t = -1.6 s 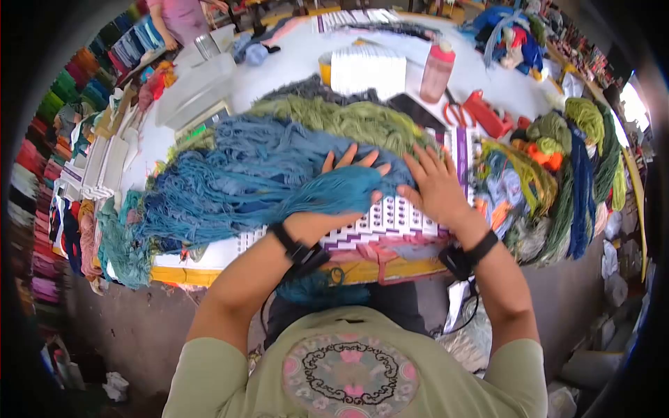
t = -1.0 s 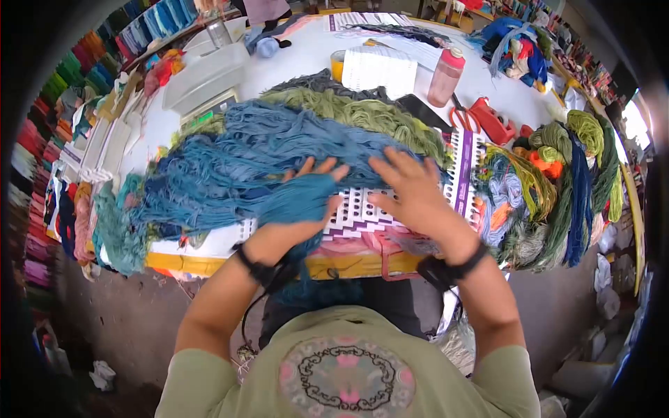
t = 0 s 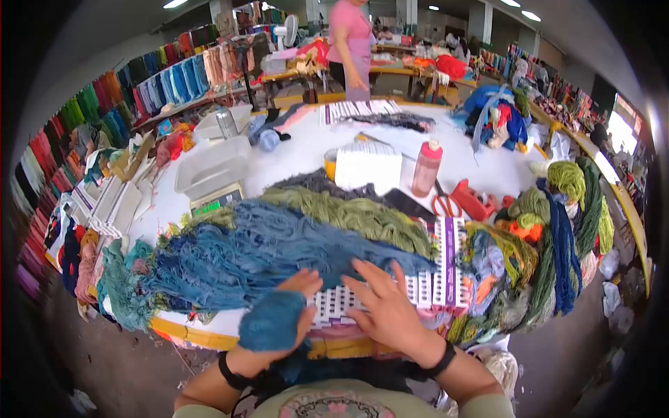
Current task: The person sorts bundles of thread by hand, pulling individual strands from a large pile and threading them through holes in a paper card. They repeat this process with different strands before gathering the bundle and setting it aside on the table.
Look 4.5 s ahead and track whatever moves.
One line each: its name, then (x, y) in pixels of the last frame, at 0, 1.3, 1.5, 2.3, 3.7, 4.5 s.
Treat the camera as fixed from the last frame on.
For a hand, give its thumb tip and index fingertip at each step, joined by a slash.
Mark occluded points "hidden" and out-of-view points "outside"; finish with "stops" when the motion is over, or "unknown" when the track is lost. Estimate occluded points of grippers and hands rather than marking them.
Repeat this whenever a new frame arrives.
dark teal thread skein: (272, 319) (309, 324) (331, 306) (375, 296) (289, 302) (309, 248)
left hand: (314, 306)/(320, 281) (322, 313)/(334, 315) (353, 296)/(366, 287) (391, 273)/(407, 270) (258, 234)/(269, 231) (309, 207)/(313, 211)
right hand: (352, 314)/(350, 280) (387, 313)/(393, 291) (365, 321)/(365, 313) (400, 290)/(399, 288) (418, 216)/(422, 197) (358, 153)/(378, 145)

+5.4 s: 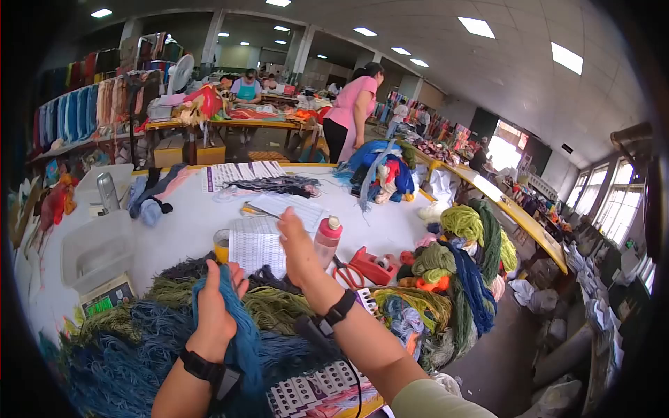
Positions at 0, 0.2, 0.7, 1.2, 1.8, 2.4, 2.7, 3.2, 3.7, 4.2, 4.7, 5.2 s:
dark teal thread skein: (240, 329) (264, 332) (254, 356) (240, 383) (295, 384) outside (335, 385) (344, 363) (360, 388) (328, 407) outside outside
left hand: (207, 260)/(233, 264) (237, 262)/(261, 262) (228, 284)/(245, 282) (206, 303)/(227, 290) (290, 359)/(312, 333) (134, 369)/(150, 333) (362, 347)/(363, 353) (367, 351)/(367, 356) (367, 350)/(371, 348) (333, 354)/(331, 363) (174, 387)/(187, 384) outside
right hand: (297, 204)/(274, 209) (257, 225)/(251, 233) (229, 261)/(243, 244) (353, 250)/(365, 232) (318, 363)/(312, 359) (503, 311)/(503, 307) (377, 339)/(375, 341) (377, 347)/(375, 344) (375, 351)/(374, 349) (372, 351)/(365, 347) (359, 361)/(357, 349) outside

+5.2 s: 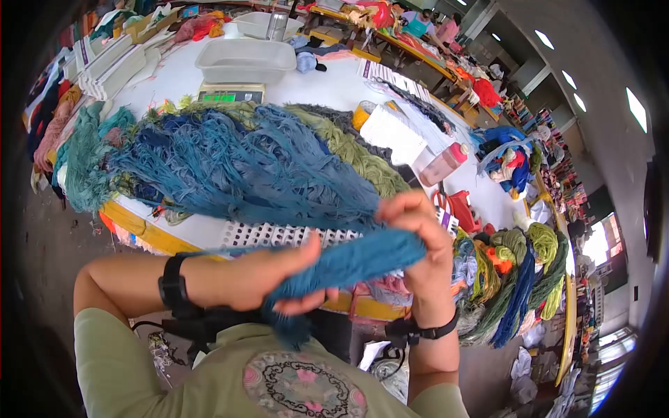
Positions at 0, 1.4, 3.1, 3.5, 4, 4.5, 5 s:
dark teal thread skein: (350, 263) (243, 234) (300, 253) (171, 286) (142, 215) (242, 266) (366, 295)
left hand: (315, 230)/(331, 299) (267, 376)/(269, 370) (143, 252)/(143, 245) (196, 277)/(234, 272) (227, 241)/(304, 154) (242, 325)/(280, 286) (351, 291)/(350, 286)
right hand: (384, 245)/(387, 228) (309, 169)/(302, 182) (396, 145)/(376, 140) (213, 265)/(210, 252) (239, 242)/(236, 227) (273, 261)/(271, 228) (379, 307)/(389, 273)

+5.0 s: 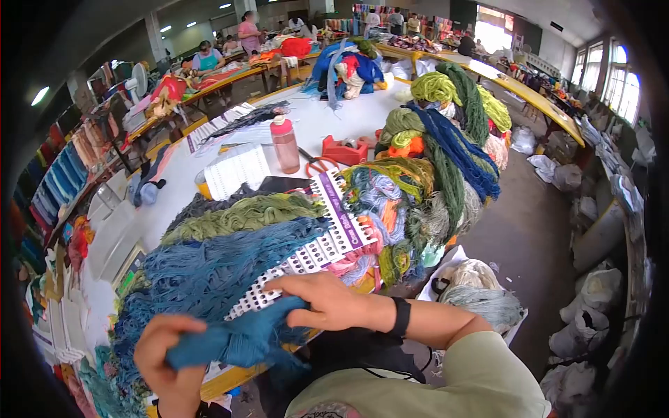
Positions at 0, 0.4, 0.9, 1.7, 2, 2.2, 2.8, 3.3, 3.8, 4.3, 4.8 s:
dark teal thread skein: (240, 336) (445, 212) (429, 115) hidden hidden hidden (420, 121) stops
large sage-green thread skein: hidden hidden hidden (99, 388) (96, 385) (93, 387) (144, 377) (157, 400) (226, 405) (185, 389) (206, 377)
thin sage-green thread skein: hidden hidden hidden hidden hidden hidden (140, 367) (189, 363) (253, 350) (422, 258) (445, 164)
left hand: (205, 351)/(195, 351) (242, 324)/(238, 301) (229, 359)/(229, 354) (96, 385)/(92, 393) (96, 382)/(94, 386) (78, 382)/(77, 380) (159, 413)/(143, 389) (175, 395)/(175, 374) outside/(259, 397) (230, 369)/(255, 364) (238, 364)/(255, 361)
right hand: (283, 327)/(270, 294) (481, 170)/(475, 151) (416, 134)/(424, 105) (280, 260)/(262, 226) (326, 272)/(317, 239) (299, 280)/(283, 252) (141, 363)/(142, 361) outside/(144, 389) (232, 370)/(221, 356) (470, 198)/(462, 165) (412, 111)/(433, 97)

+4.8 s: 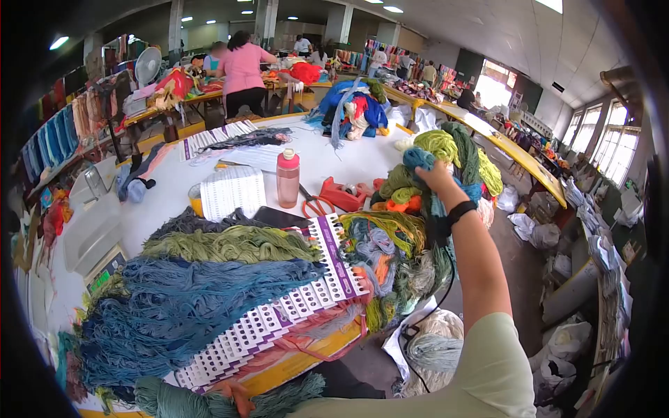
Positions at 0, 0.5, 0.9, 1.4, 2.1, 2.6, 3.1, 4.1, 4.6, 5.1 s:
large sage-green thread skein: (183, 400) (184, 384) (180, 386) (184, 391) (180, 402) (169, 394) (148, 416) hidden hidden hidden
thin sage-green thread skein: (439, 225) (449, 244) stops
left hand: (216, 391)/(234, 391) (207, 381)/(212, 368) (180, 414)/(170, 385) (172, 399)/(168, 380) (158, 414)/(135, 390) (123, 389)/(126, 366) (128, 404)/(130, 387) unknown
right hand: (419, 171)/(440, 160) (222, 393)/(184, 353) (200, 395)/(178, 376) (200, 393)/(169, 369) (207, 397)/(191, 382) (200, 377)/(176, 360) (152, 414)/(112, 366) unknown

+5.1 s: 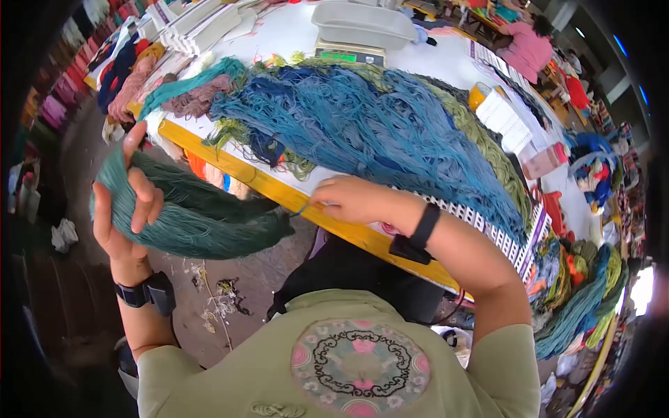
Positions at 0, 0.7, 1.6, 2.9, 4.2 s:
large sage-green thread skein: (183, 214) (161, 199) (363, 180) (371, 191) (364, 190)
blue thread strand: (301, 210) (290, 190) hidden hidden hidden
left hand: (89, 182)/(138, 126) (161, 205)/(179, 161) (405, 164)/(414, 166) (406, 173)/(418, 174) (396, 168)/(408, 173)
right hand: (332, 210)/(323, 202) (432, 102)/(424, 97) (408, 189)/(406, 191) (427, 187)/(421, 186) (416, 183)/(414, 187)

